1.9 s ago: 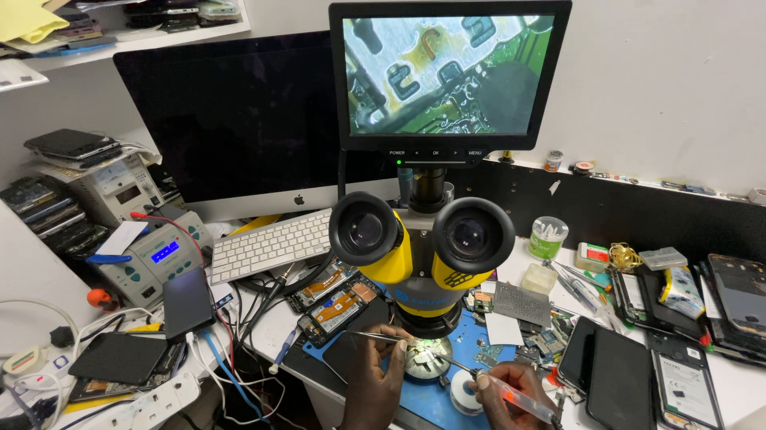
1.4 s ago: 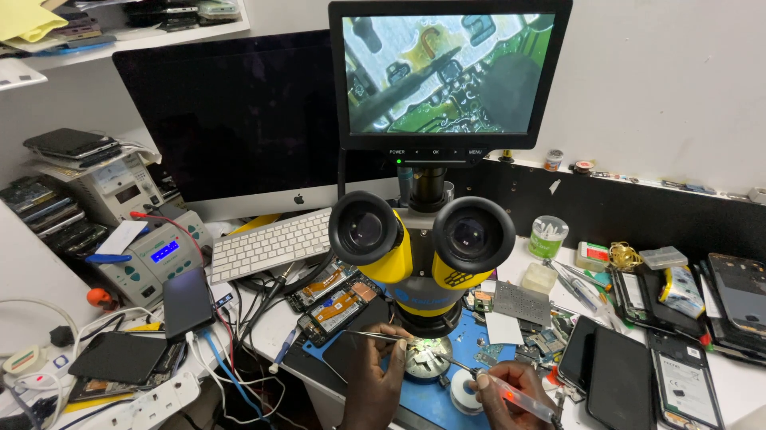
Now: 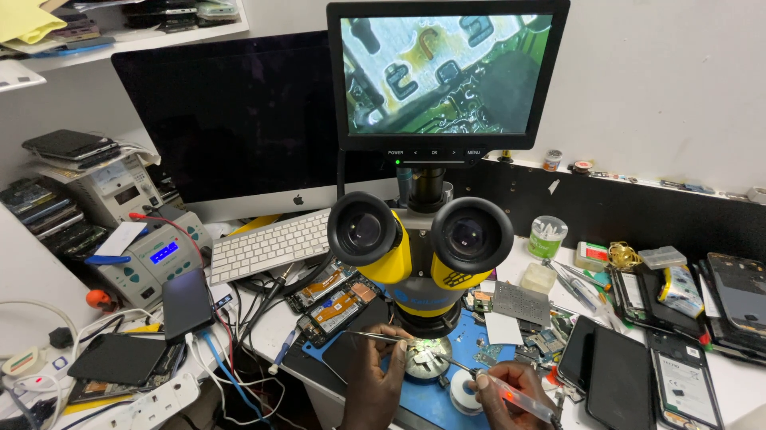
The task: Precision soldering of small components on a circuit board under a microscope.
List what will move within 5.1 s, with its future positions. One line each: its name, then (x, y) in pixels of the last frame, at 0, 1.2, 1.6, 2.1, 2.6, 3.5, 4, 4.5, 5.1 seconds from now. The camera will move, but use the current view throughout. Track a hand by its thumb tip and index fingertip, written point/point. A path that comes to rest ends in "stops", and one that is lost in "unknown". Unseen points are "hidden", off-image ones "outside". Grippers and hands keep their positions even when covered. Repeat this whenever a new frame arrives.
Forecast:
soldering iron with clear handle and blue cord: (509, 393) (508, 392) (508, 393) (508, 393) (508, 393) (508, 392) (508, 392) (509, 392) (535, 393)
long metal tweezers: (381, 336) (380, 337) (380, 336) (380, 336) (378, 336) (380, 337) (380, 337) (377, 336) (405, 367)
left hand: (402, 343)/(402, 338) (401, 344)/(403, 339) (401, 344)/(402, 338) (399, 344)/(398, 335) (400, 344)/(399, 337) (400, 342)/(400, 338) (400, 341)/(403, 338) (397, 343)/(397, 335) (428, 376)/(433, 363)
right hand: (479, 372)/(486, 374) (479, 372)/(486, 374) (480, 373)/(486, 374) (480, 373)/(488, 372) (478, 372)/(485, 374) (479, 372)/(485, 373) (480, 372)/(487, 373) (484, 371)/(491, 373) (509, 371)/(512, 373)

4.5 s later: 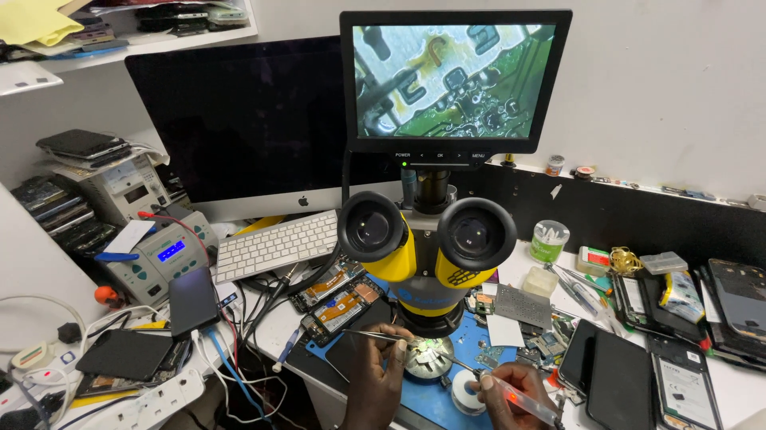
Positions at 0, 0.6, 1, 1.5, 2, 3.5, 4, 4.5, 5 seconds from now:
soldering iron with clear handle and blue cord: (510, 393) (538, 399) (662, 409) outside outside outside (553, 218) (522, 215) hidden
long metal tweezers: (381, 336) (407, 361) outside outside outside stops
left hand: (400, 343)/(399, 335) (430, 375)/(435, 362) outside outside (405, 425)/(408, 422) (253, 330)/(266, 328) (430, 387)/(419, 351) (410, 358)/(412, 352) (404, 354)/(407, 338)
right hand: (485, 372)/(492, 374) (510, 372)/(513, 374) (609, 370)/(621, 362) outside outside (480, 423)/(486, 410) (539, 209)/(543, 210) (509, 212)/(517, 207) (438, 394)/(457, 373)

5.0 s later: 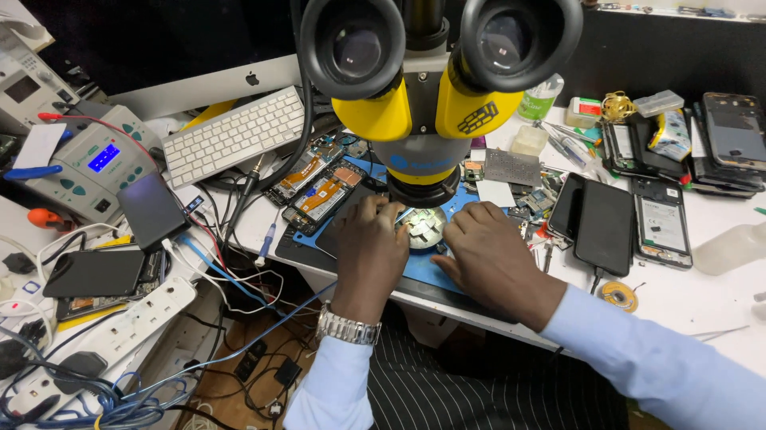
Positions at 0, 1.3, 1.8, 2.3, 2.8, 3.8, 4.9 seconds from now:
small green circuit board: (420, 223) (424, 215) (424, 213) (426, 214) (430, 215) outside (761, 354)
left hand: (401, 229)/(402, 213) (415, 222)/(407, 216) (411, 221)/(402, 215) (414, 223)/(401, 213) (427, 228)/(415, 220) outside outside
right hand: (438, 260)/(455, 239) (436, 244)/(443, 239) (434, 251)/(450, 240) (428, 249)/(459, 237) (440, 271)/(458, 244) outside outside

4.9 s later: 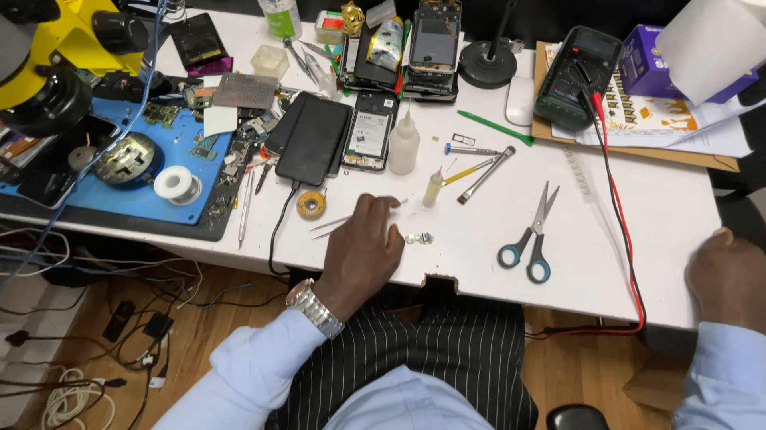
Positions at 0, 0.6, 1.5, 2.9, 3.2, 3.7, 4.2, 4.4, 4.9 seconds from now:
small yellowish flux syringe: (433, 188) (436, 187) (416, 217) (420, 98) stops
metal-handled cleaning brush: (486, 174) (487, 171) (454, 244) (507, 133) (504, 165) (499, 194) (529, 185) (518, 187) (509, 190)
translucent squeeze bottle with needle tip: (403, 146) (403, 146) (403, 146) (468, 156) (467, 181) (390, 196) (377, 211) (383, 208) (386, 206)
left hand: (393, 227)/(396, 207) (443, 192)/(445, 171) (412, 232)/(403, 211) (422, 111)/(417, 96) (418, 94)/(405, 83) (396, 212)/(397, 167) (386, 219)/(381, 195) (396, 213)/(386, 196) (401, 207)/(389, 198)
right hand: (722, 235)/(720, 251) (484, 189)/(476, 191) (457, 245)/(455, 240) (450, 169)/(490, 130) (456, 191)/(495, 156) (482, 206)/(480, 173) (511, 181)/(517, 166) (501, 184)/(503, 171) (490, 190)/(493, 177)

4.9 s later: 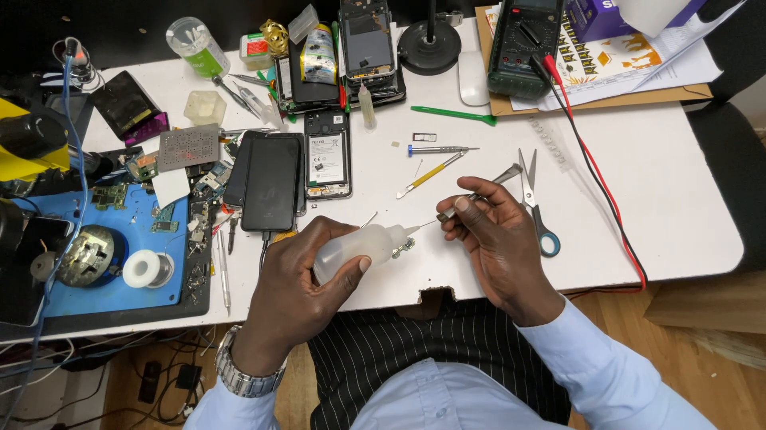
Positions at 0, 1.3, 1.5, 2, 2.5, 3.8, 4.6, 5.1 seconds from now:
small green circuit board: (403, 247) (403, 247) (403, 247) hidden hidden (387, 237) stops
metal-handled cleaning brush: (480, 192) (471, 212) (448, 219) (457, 213) (458, 231) (405, 254) (415, 239) (425, 224)
translucent squeeze bottle with needle tip: (357, 252) (377, 140) (376, 149) (371, 162) stops
left hand: (369, 260)/(355, 248) (373, 154)/(361, 138) (375, 169)/(358, 132) (383, 255)/(404, 248) (393, 249)/(385, 245) (369, 248)/(373, 241) stops
right hand: (459, 203)/(460, 185) (451, 234)/(467, 178) (437, 244)/(428, 202) (443, 238)/(482, 170) (441, 234)/(436, 225) (391, 249)/(393, 252) (407, 237)/(407, 248) (413, 219)/(413, 222)

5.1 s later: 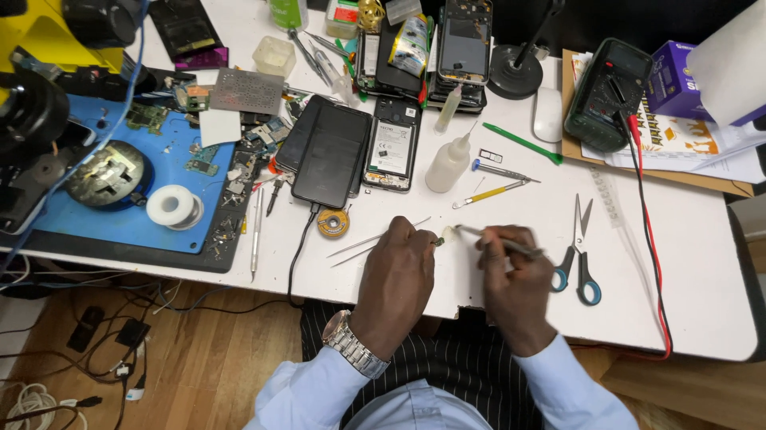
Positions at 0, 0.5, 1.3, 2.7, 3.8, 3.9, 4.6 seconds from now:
metal-handled cleaning brush: (500, 241) (538, 233) (554, 234) (523, 245) (470, 252) (469, 246) (477, 243)
translucent squeeze bottle with needle tip: (449, 165) (449, 165) (430, 194) (454, 147) (450, 154) stops
left hand: (429, 245)/(431, 241) (440, 241)/(436, 238) (415, 189)/(444, 185) (484, 176)/(436, 112) (424, 239)/(427, 229) stops
right hand: (489, 233)/(485, 235) (531, 224)/(521, 216) (565, 226)/(552, 230) (510, 240)/(511, 237) (460, 243)/(461, 246) (464, 241)/(465, 246) (462, 244)/(465, 252)

